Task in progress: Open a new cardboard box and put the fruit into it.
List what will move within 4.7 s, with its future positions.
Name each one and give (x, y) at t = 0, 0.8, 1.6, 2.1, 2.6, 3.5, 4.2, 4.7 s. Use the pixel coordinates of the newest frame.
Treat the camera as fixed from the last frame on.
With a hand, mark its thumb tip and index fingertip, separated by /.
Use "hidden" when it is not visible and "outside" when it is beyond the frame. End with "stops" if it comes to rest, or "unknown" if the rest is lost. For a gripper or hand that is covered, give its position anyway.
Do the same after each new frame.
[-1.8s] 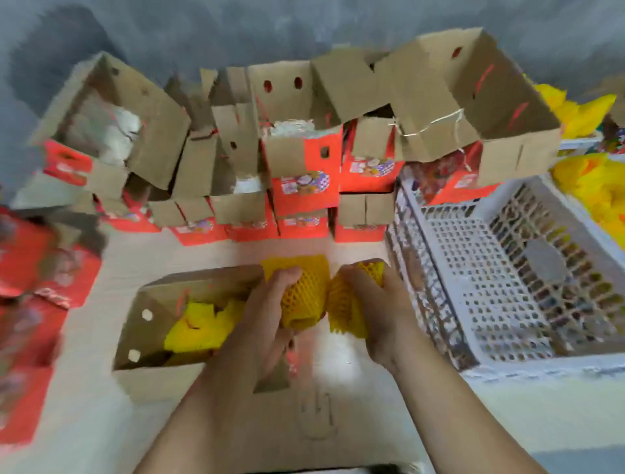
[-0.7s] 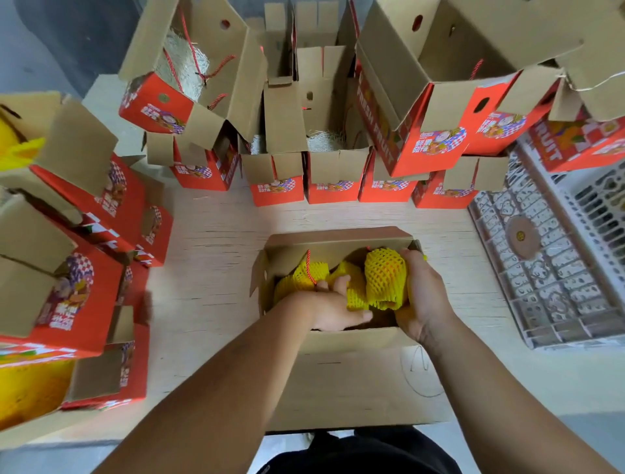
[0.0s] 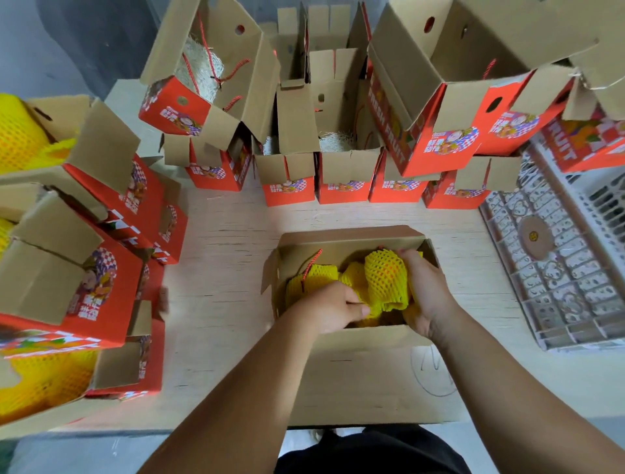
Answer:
orange in yellow foam net: (386, 280) (351, 269) (321, 308) (313, 289) hidden hidden hidden hidden
left hand: (370, 312)/(354, 323) (351, 250)/(343, 247) (299, 274)/(309, 259) (309, 300)/(320, 276) (381, 274)/(382, 274) outside outside outside
right hand: (392, 251)/(382, 251) (352, 249)/(345, 248) (317, 294)/(306, 299) (325, 275)/(320, 277) (395, 265)/(378, 258) outside outside outside

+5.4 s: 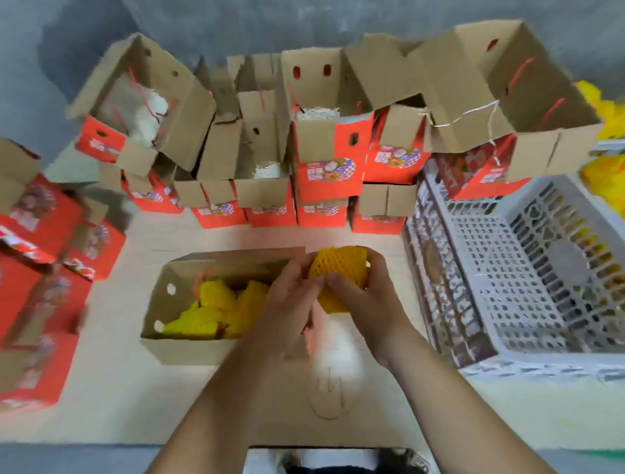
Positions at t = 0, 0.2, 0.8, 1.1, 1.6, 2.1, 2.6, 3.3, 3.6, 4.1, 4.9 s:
orange in yellow foam net: (339, 276) (268, 280) (261, 314) (261, 305) (259, 310) (257, 311) (262, 313) hidden hidden hidden hidden
left hand: (325, 272)/(324, 252) (252, 285)/(257, 275) (227, 300)/(229, 304) (248, 300)/(252, 300) (247, 302)/(260, 282) (253, 326)/(246, 325) (259, 305)/(255, 313) outside outside outside outside
right hand: (328, 276)/(345, 253) (255, 289)/(276, 262) (251, 324)/(259, 292) (254, 320)/(260, 294) (251, 317)/(272, 292) (249, 318)/(269, 284) (270, 313)/(270, 286) outside outside outside outside

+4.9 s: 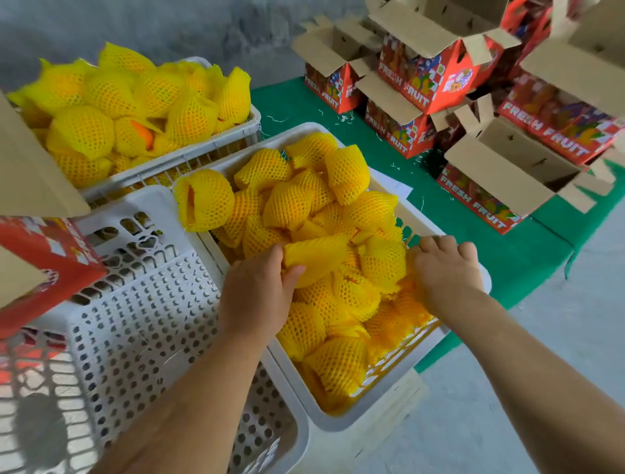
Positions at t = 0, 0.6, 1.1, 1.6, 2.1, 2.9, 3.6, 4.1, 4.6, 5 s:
orange: (428, 279) (310, 269) (311, 298) (336, 266) (325, 257) (324, 268) (259, 308) (32, 407) outside outside
yellow foam net sleeve: (317, 257) (302, 241) (304, 244) (321, 241) (321, 241) (324, 266) (257, 311) (22, 415) outside outside
orange in yellow foam net: hidden (408, 290) (408, 290) (408, 290) (408, 290) (408, 290) (403, 284) (64, 472) outside outside
left hand: (304, 263)/(291, 261) (283, 258)/(279, 272) (299, 256)/(280, 256) (297, 257)/(287, 268) (293, 255)/(292, 251) (321, 298)/(313, 239) (237, 291)/(277, 269) outside/(90, 347) unknown
right hand: (417, 277)/(414, 246) (302, 291)/(316, 254) (310, 325)/(286, 277) (317, 263)/(340, 235) (308, 269)/(332, 247) (325, 266)/(327, 245) (383, 292)/(413, 267) (23, 465)/(129, 368) outside outside

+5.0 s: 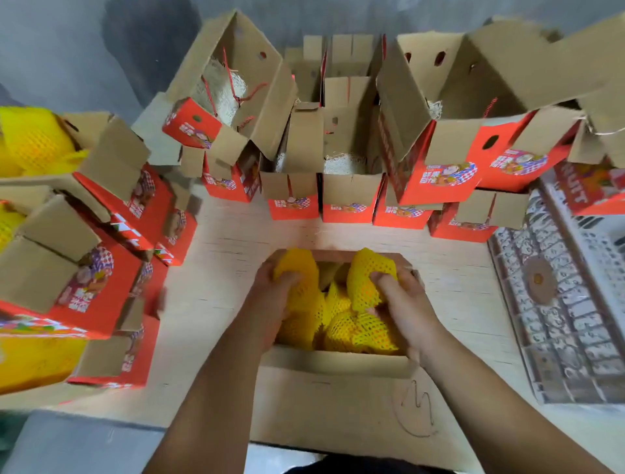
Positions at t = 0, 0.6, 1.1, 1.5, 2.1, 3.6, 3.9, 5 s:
orange: (296, 279) (301, 280) (299, 302) (299, 310) (303, 310) hidden hidden hidden
yellow foam net sleeve: (296, 279) (301, 280) (299, 302) (299, 310) (303, 310) hidden hidden hidden
orange in yellow foam net: (371, 279) (357, 288) (328, 301) stops
left hand: (299, 273)/(288, 261) (322, 293)/(289, 270) (307, 300)/(301, 273) (311, 316)/(303, 278) (318, 319)/(310, 284) outside outside outside
right hand: (375, 273)/(371, 269) (346, 298)/(365, 274) (340, 330)/(342, 272) (390, 342)/(380, 311) (382, 335)/(380, 325) outside outside outside

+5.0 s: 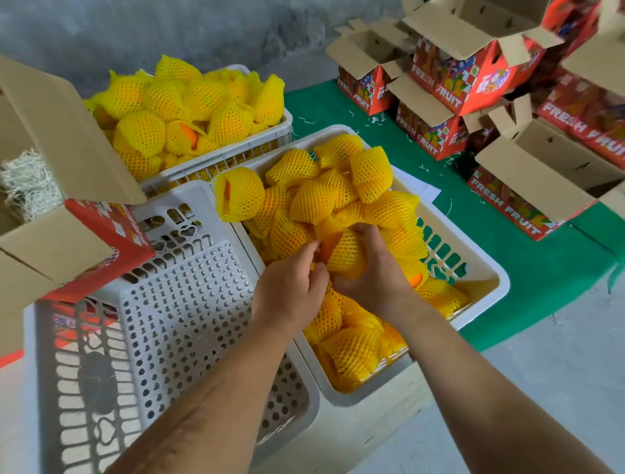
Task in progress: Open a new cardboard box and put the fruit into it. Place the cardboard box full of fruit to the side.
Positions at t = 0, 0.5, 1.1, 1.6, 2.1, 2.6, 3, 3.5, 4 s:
orange in yellow foam net: (344, 251) (342, 267) (343, 271) (133, 363) outside outside outside outside outside
left hand: (323, 260)/(323, 239) (342, 276)/(342, 260) (324, 262)/(321, 265) (37, 390)/(119, 343) outside outside outside outside outside
right hand: (325, 280)/(347, 232) (324, 287)/(331, 251) (334, 249)/(335, 248) (76, 387)/(110, 351) outside outside outside outside outside

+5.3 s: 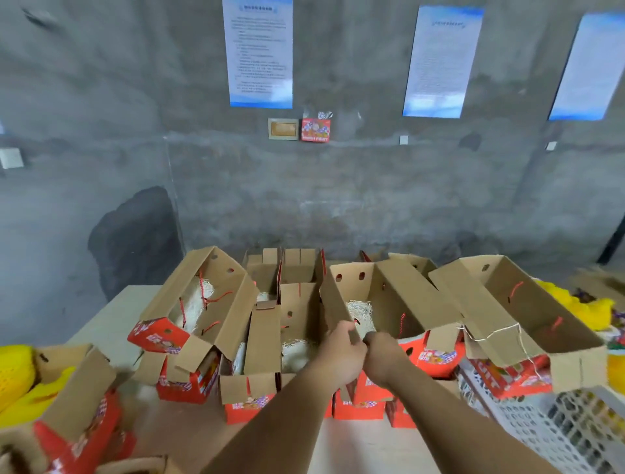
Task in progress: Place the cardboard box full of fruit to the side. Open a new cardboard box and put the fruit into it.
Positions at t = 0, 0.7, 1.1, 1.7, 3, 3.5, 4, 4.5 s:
red cardboard fruit box with shredded paper: (369, 327) (341, 383) outside outside hidden hidden hidden hidden
left hand: (359, 339)/(357, 329) (293, 367)/(264, 330) outside outside outside outside outside outside
right hand: (367, 351)/(368, 358) (402, 429)/(413, 441) outside outside outside outside outside outside

